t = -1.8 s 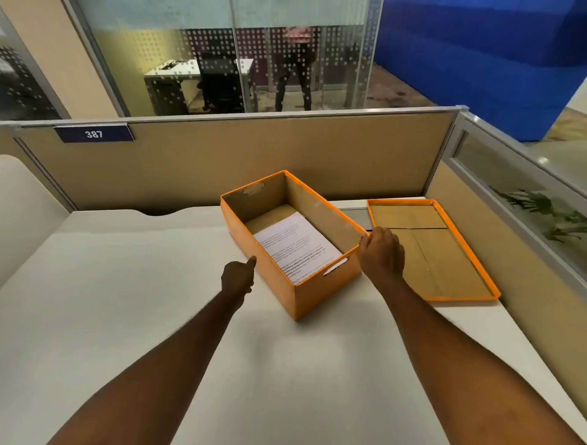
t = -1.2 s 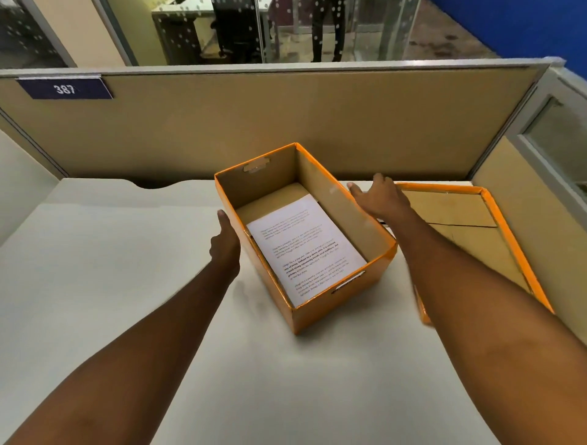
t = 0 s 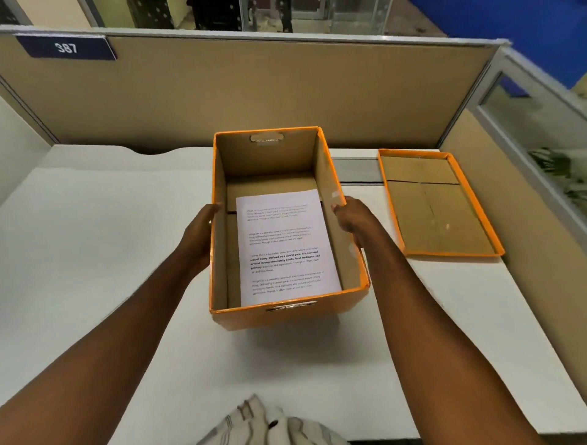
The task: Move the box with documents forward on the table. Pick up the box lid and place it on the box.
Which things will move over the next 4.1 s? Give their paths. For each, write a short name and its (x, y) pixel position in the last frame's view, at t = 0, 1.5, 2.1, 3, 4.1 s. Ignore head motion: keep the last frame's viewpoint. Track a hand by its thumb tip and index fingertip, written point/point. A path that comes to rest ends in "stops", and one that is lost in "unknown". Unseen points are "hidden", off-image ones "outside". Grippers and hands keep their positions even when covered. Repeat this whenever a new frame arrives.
orange cardboard box with documents: (283, 231) (258, 297) (257, 297) (245, 297) (229, 264)
left hand: (221, 205)/(236, 212) (180, 269)/(184, 280) (177, 269)/(176, 299) (219, 255)/(212, 251) (394, 228)/(383, 242)
right hand: (334, 203)/(336, 202) (308, 282)/(315, 277) (306, 285)/(313, 278) (310, 265)/(312, 282) (455, 226)/(470, 234)

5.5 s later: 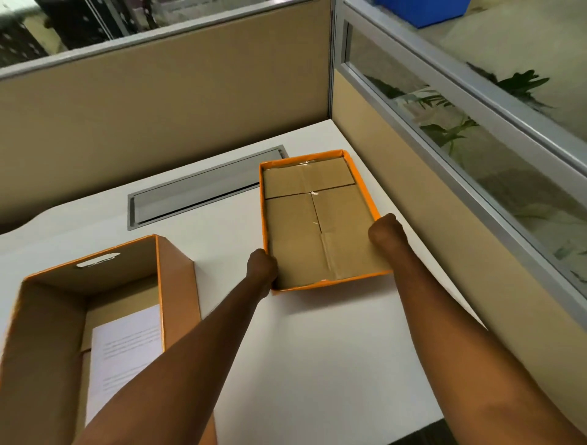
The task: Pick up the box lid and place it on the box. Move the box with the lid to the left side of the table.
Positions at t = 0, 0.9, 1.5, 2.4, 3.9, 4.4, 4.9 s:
orange box lid: (319, 220) (272, 199) outside (52, 381) (83, 369) (95, 372) (97, 376)
left hand: (267, 264)/(272, 265) (210, 229)/(231, 252) outside outside outside outside/(3, 418) outside
right hand: (381, 230)/(389, 223) (300, 235)/(322, 219) outside outside/(155, 428) (122, 418)/(167, 397) (132, 407)/(175, 389) (121, 396)/(198, 338)

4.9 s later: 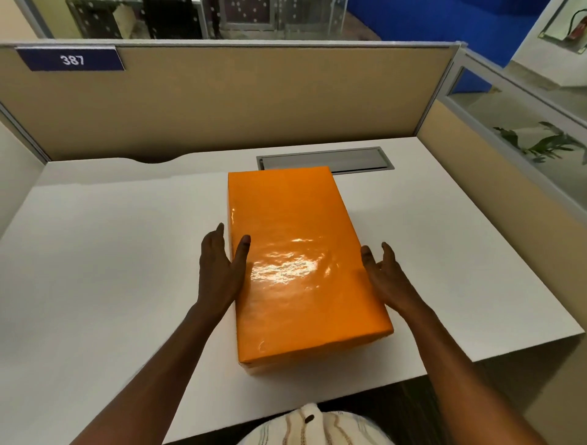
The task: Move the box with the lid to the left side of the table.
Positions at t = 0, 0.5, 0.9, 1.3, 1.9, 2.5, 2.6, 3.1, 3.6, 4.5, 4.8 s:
orange cardboard box with documents: (307, 358) (307, 358) (307, 358) (307, 358) (307, 358) (312, 360) (311, 359) (284, 333) (174, 284) (64, 251) (58, 251)
orange box lid: (298, 257) (296, 257) (295, 256) (296, 255) (302, 253) (307, 255) (306, 254) (272, 236) (150, 188) (34, 163) (29, 165)
left hand: (245, 238)/(218, 222) (252, 211)/(232, 198) (254, 213)/(233, 197) (253, 211)/(227, 206) (235, 253)/(232, 244) (237, 267)/(232, 258) (235, 277)/(233, 265) (211, 272)/(202, 250) (85, 224)/(81, 206) outside outside
right hand: (363, 251)/(381, 242) (324, 217)/(338, 194) (323, 215)/(337, 195) (324, 215)/(338, 198) (362, 250)/(362, 240) (366, 256)/(360, 249) (369, 259)/(361, 247) (323, 247)/(331, 226) (204, 203)/(219, 188) (82, 174)/(109, 167) (77, 174)/(105, 169)

